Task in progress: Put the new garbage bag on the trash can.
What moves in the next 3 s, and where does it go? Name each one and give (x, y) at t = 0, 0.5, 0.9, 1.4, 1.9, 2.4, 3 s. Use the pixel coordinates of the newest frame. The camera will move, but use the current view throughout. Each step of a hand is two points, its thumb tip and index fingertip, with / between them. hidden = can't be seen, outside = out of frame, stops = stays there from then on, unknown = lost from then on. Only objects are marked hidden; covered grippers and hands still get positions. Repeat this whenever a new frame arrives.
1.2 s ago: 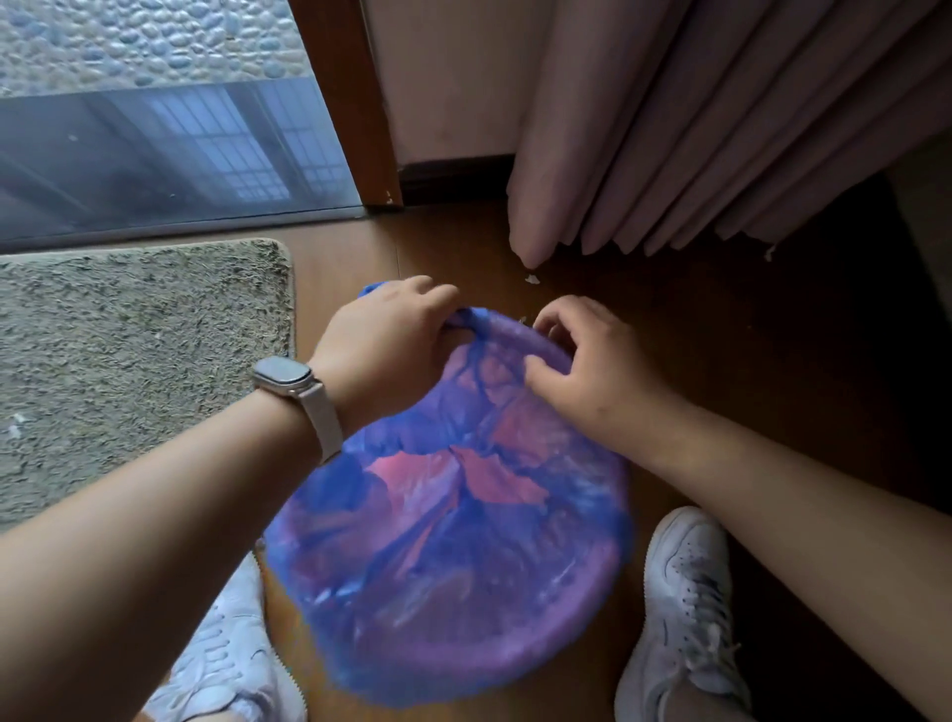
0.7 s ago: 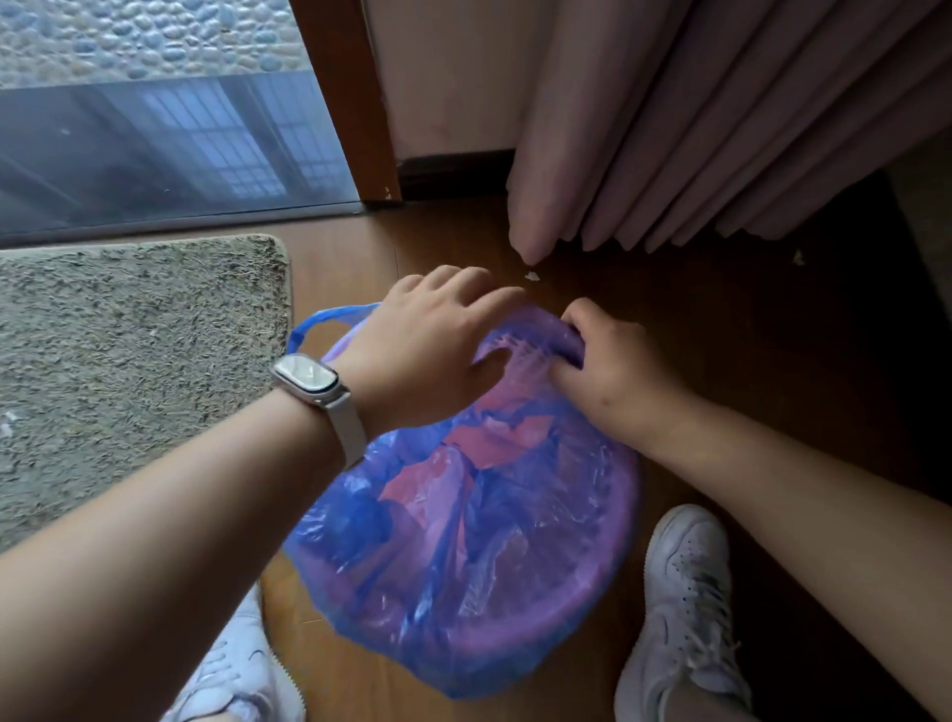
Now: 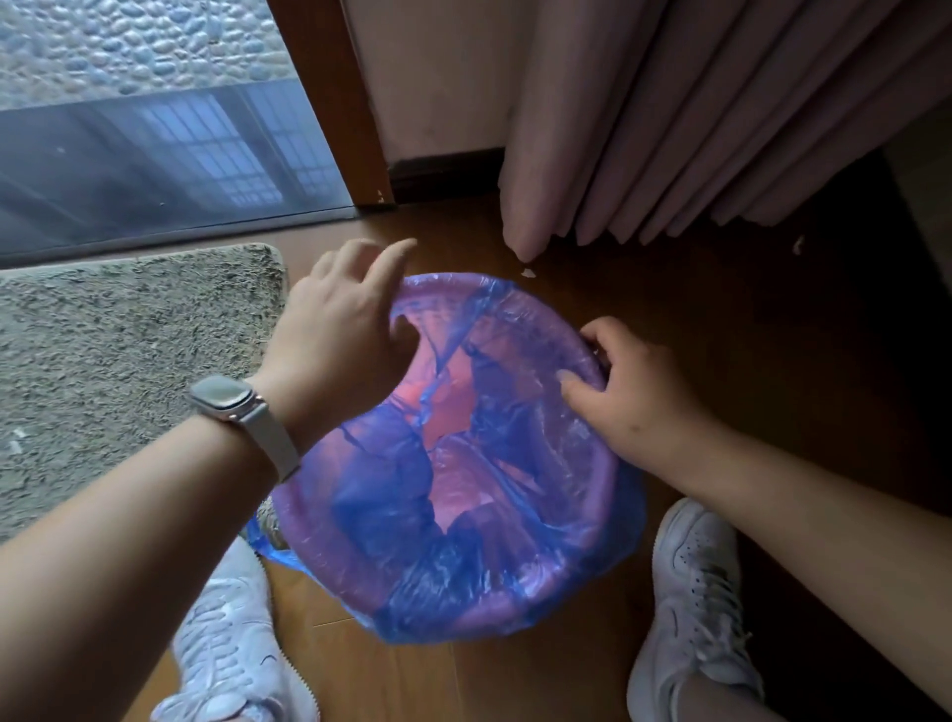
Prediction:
pink plastic trash can: (445, 451) (433, 495) (494, 478) (487, 503) (489, 487) (476, 466) (465, 439)
blue garbage bag: (454, 469) (449, 506) (500, 493) (494, 510) (499, 492) (486, 469) (475, 446)
left hand: (404, 319)/(406, 248) (499, 335)/(469, 317) (459, 330)/(467, 293) (506, 324)/(475, 317) (535, 323)/(525, 289) (475, 291)/(449, 290) (510, 300)/(521, 254)
right hand: (554, 372)/(571, 348) (506, 352)/(521, 334) (539, 358)/(555, 312) (512, 346)/(544, 345) (554, 351)/(574, 328) (487, 313)/(522, 308) (531, 302)/(551, 299)

